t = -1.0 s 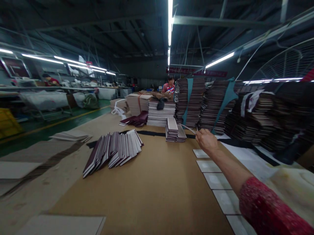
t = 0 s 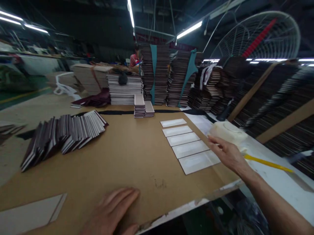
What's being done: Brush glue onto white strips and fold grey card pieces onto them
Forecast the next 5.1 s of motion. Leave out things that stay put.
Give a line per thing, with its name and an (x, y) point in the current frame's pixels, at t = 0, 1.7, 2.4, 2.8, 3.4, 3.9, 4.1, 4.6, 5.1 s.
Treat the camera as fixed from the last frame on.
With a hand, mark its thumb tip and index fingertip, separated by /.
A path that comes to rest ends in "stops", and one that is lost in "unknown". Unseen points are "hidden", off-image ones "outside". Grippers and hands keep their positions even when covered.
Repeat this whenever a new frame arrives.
grey card piece: (28, 215) (31, 215) (30, 218) (115, 231) (167, 162) (149, 192) (145, 194) (143, 199) (141, 200)
left hand: (138, 220)/(146, 191) outside/(43, 209) outside/(35, 214) outside/(123, 228) (109, 226)/(111, 191) (109, 229)/(113, 193) (109, 229)/(113, 192) (110, 226)/(113, 194) (108, 225)/(113, 196)

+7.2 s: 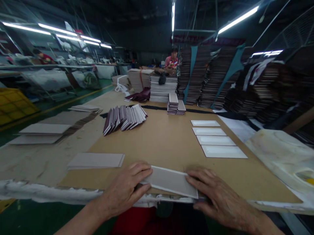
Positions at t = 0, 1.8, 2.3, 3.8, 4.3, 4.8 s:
white strip with dark edges: (169, 182) (181, 105) stops
white strip with dark edges: (224, 152) (224, 152) (220, 153) (172, 175) stops
grey card piece: (169, 181) (181, 105) stops
grey card piece: (96, 160) (96, 160) hidden (107, 162) (102, 163) (124, 171)
left hand: (147, 185)/(155, 172) (171, 175)/(178, 161) (201, 165)/(201, 152) (102, 170)/(111, 158) (100, 171)/(106, 159) (121, 185)/(130, 167)
right hand: (196, 202)/(185, 179) (237, 141)/(232, 137) (238, 157)/(236, 152) unknown

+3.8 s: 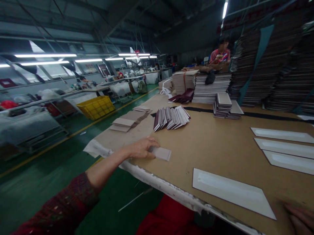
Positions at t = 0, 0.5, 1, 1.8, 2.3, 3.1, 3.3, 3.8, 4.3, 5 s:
grey card piece: (156, 152) (153, 152) (171, 165) (241, 179) (230, 188) (228, 188) (224, 187) (224, 186) (223, 185) (226, 188)
left hand: (155, 158)/(160, 150) (153, 158)/(158, 150) (172, 175)/(180, 163) (197, 189)/(200, 169) (196, 188)/(198, 166) (199, 186)/(200, 169) (198, 183)/(201, 172) (197, 182)/(201, 173) (197, 182)/(201, 176) (200, 189)/(206, 180)

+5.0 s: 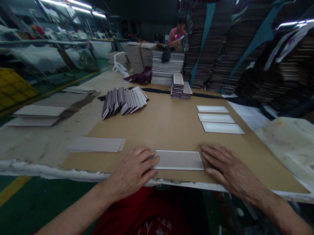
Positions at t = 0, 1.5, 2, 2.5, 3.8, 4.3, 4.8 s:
white strip with dark edges: (176, 160) hidden (185, 83) (187, 87) stops
grey card piece: (176, 160) hidden (185, 83) (187, 87) stops
grey card piece: (96, 144) (96, 144) (96, 144) (96, 144) (108, 145) (105, 145) (121, 149)

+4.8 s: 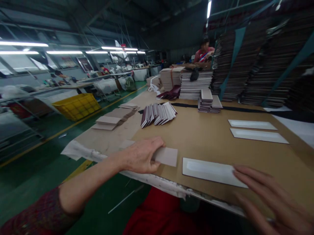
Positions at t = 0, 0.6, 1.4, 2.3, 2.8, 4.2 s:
grey card piece: (155, 153) (230, 147) (213, 172) (212, 171) stops
left hand: (155, 163)/(161, 151) (184, 170)/(185, 145) (184, 175)/(186, 155) (187, 173)/(189, 159) (186, 171)/(190, 163) (189, 177)/(193, 167)

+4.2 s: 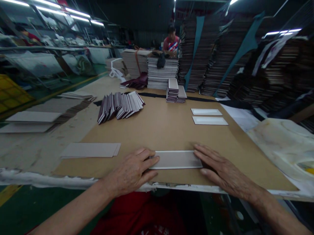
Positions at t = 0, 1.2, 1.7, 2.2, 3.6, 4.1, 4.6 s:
white strip with dark edges: (175, 160) (188, 87) (181, 89) (183, 92) stops
grey card piece: (175, 159) (188, 86) (181, 89) (183, 92) stops
grey card piece: (90, 150) (90, 150) (90, 150) (90, 150) (105, 151) (101, 149) (127, 160)
right hand: (202, 172)/(194, 154) (190, 96)/(193, 94) (181, 100)/(182, 97) (216, 110)/(218, 108) unknown

